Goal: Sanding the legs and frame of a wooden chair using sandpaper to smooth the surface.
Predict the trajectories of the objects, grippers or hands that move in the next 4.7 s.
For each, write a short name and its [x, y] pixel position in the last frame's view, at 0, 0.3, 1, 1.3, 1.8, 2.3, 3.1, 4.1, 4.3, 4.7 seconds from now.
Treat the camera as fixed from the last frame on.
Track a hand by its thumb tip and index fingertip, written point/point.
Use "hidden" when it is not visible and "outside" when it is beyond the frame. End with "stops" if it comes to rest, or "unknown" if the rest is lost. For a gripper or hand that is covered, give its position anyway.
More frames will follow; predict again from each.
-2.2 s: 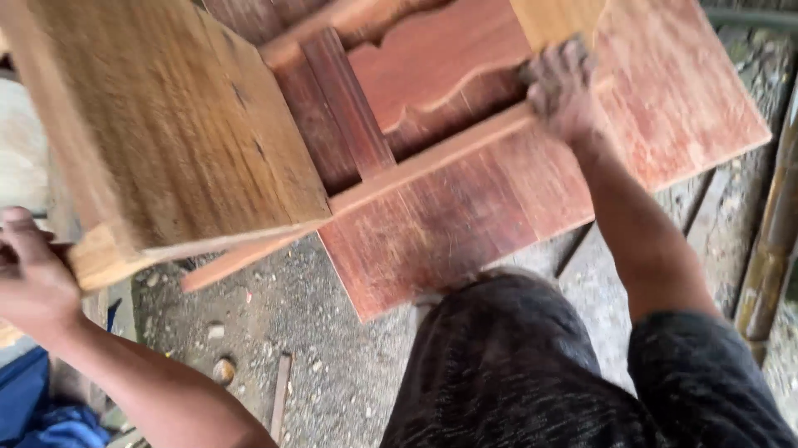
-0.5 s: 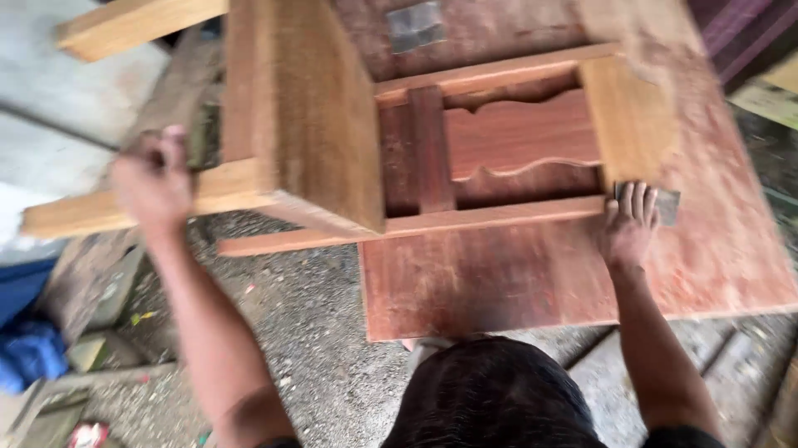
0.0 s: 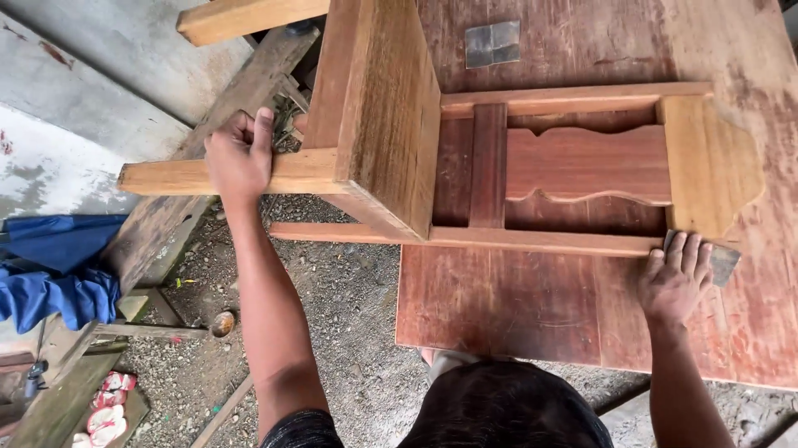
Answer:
wooden chair: [411, 149] [417, 151] [426, 150] [430, 144] [431, 145] [443, 149] [435, 149] [443, 150] stops
folded gray sandpaper: [707, 258] [665, 250] [608, 249] [740, 259] [745, 263] [752, 264] [696, 252] [602, 245] [724, 256] [671, 253]
right hand: [656, 250]/[682, 234] [622, 244]/[641, 224] [570, 258]/[585, 231] [689, 245]/[713, 228] [697, 249]/[717, 233] [697, 252]/[720, 234] [632, 254]/[659, 232] [566, 274]/[580, 230] [657, 261]/[696, 228] [612, 267]/[644, 232]

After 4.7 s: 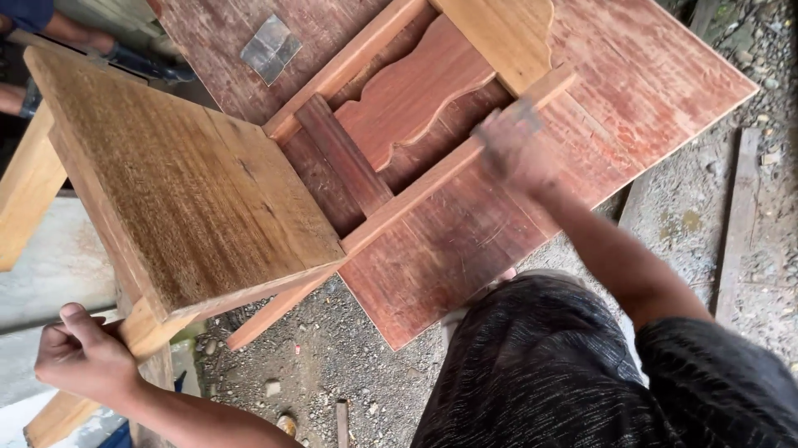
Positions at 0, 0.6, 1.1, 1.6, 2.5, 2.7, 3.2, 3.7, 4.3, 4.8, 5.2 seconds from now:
wooden chair: [274, 193] [275, 192] [278, 191] [270, 192] [256, 204] [258, 206] [254, 210] [252, 213] [249, 218] [253, 212] [254, 211]
folded gray sandpaper: [511, 124] [568, 72] [556, 94] [567, 79] [550, 93] [538, 84] [540, 70] [535, 69] [541, 79] [512, 97] [535, 90]
left hand: [60, 303]/[97, 347] [56, 302]/[93, 345] [59, 300]/[101, 328] [55, 305]/[95, 338] [57, 305]/[94, 337] [58, 307]/[95, 340] [58, 310]/[96, 344] [55, 308]/[99, 335] [63, 304]/[105, 331] stops
right hand: [480, 171]/[481, 123] [546, 108]/[541, 62] [533, 110]/[535, 74] [541, 109]/[547, 64] [515, 110]/[531, 75] [518, 96]/[532, 64] [520, 81]/[546, 47] [520, 81]/[544, 47] [520, 100]/[530, 68] [492, 115]/[506, 80] [505, 101]/[523, 68]

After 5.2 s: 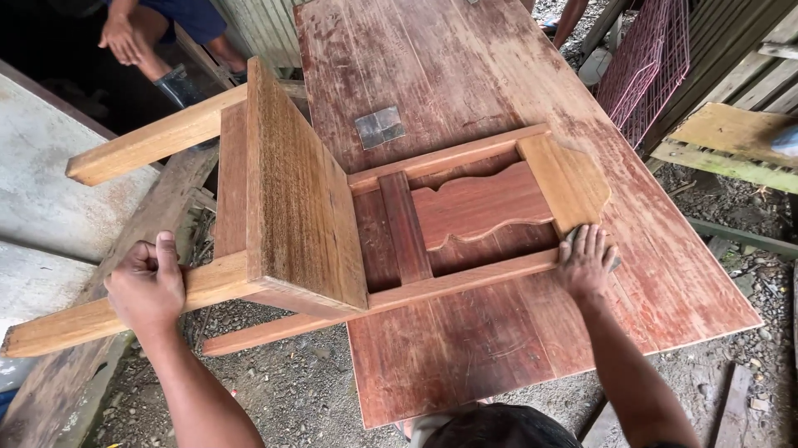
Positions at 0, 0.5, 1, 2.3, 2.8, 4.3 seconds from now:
folded gray sandpaper: [586, 244] [554, 256] [547, 261] [519, 266] [518, 272] [561, 261]
right hand: [560, 241]/[580, 224] [535, 257]/[556, 236] [531, 264]/[550, 241] [508, 275]/[526, 250] [508, 280]/[522, 255] [553, 275]/[543, 250]

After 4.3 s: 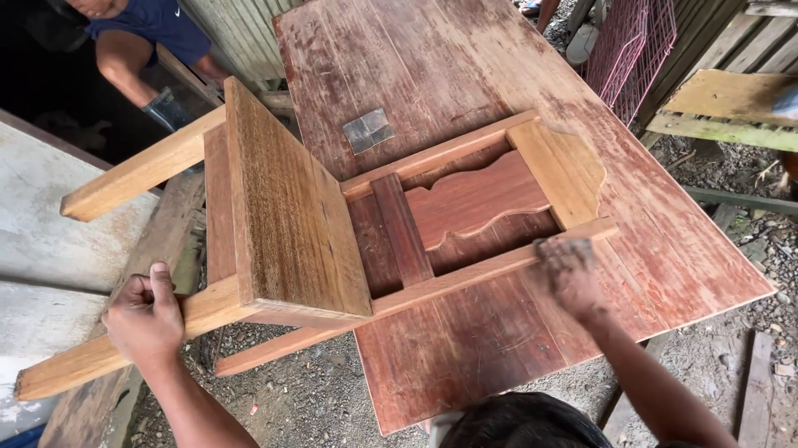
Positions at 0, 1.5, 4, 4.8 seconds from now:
folded gray sandpaper: [561, 250] [569, 246] [607, 233] [518, 260]
right hand: [554, 265]/[542, 241] [538, 257]/[541, 232] [575, 242]/[577, 219] [497, 274]/[500, 251]

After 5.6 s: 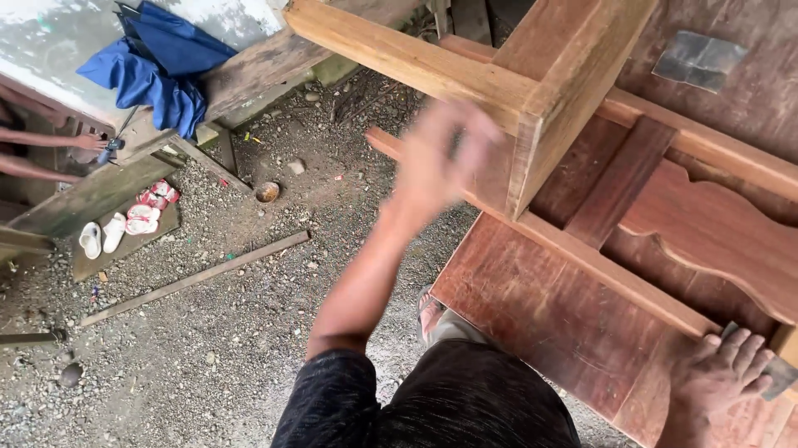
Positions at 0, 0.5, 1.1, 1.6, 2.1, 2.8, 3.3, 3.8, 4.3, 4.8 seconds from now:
wooden chair: [567, 118] [568, 124] [568, 124] [563, 133] [546, 136] [531, 155] [515, 172] [535, 139] [581, 90] [606, 71]
folded gray sandpaper: [761, 360] [765, 357] [772, 353] [763, 354] [711, 342] [687, 368] [696, 424] [768, 424] outside outside

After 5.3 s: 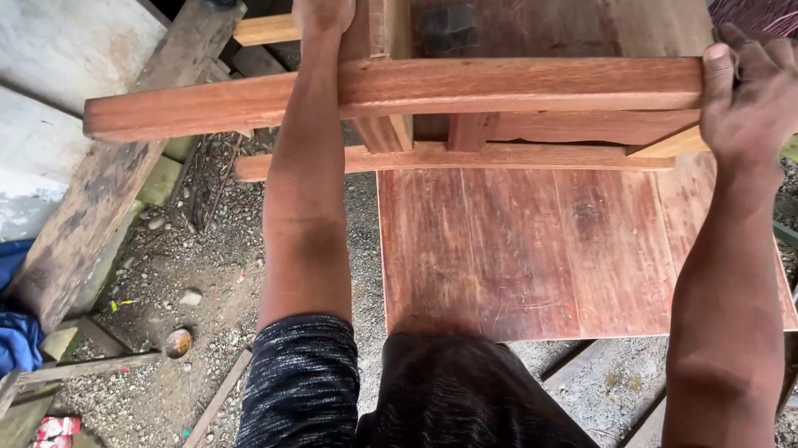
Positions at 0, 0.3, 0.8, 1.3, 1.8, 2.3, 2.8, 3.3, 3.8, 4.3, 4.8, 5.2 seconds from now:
wooden chair: [393, 75] [391, 74] [398, 58] [411, 75] [409, 103] [410, 95] [421, 116] [427, 170] [426, 174] [405, 173] [409, 164] [416, 166]
folded gray sandpaper: [736, 62] [728, 57] [741, 36] [726, 40] [749, 42] [772, 115] [796, 111] outside [699, 120] [575, 162] [538, 166] [508, 170]
left hand: [333, 2]/[337, 11] outside/[339, 7] [309, 33]/[283, 85] [310, 49]/[300, 110] [361, 159]/[316, 132] [346, 143]/[308, 99] [368, 162]/[328, 122] [405, 243]/[347, 209] [409, 238]/[352, 203] [397, 246]/[345, 212] [405, 239]/[346, 204] [405, 242]/[349, 199]
right hand: [715, 48]/[728, 25] [704, 48]/[709, 32] [714, 29]/[710, 17] [705, 38]/[715, 19] [707, 35]/[736, 32] [717, 100]/[737, 126] [761, 87]/[789, 91] [779, 95]/[790, 106] [651, 130]/[672, 100] [528, 184]/[541, 149] [499, 185]/[505, 156] [485, 187]/[471, 181]

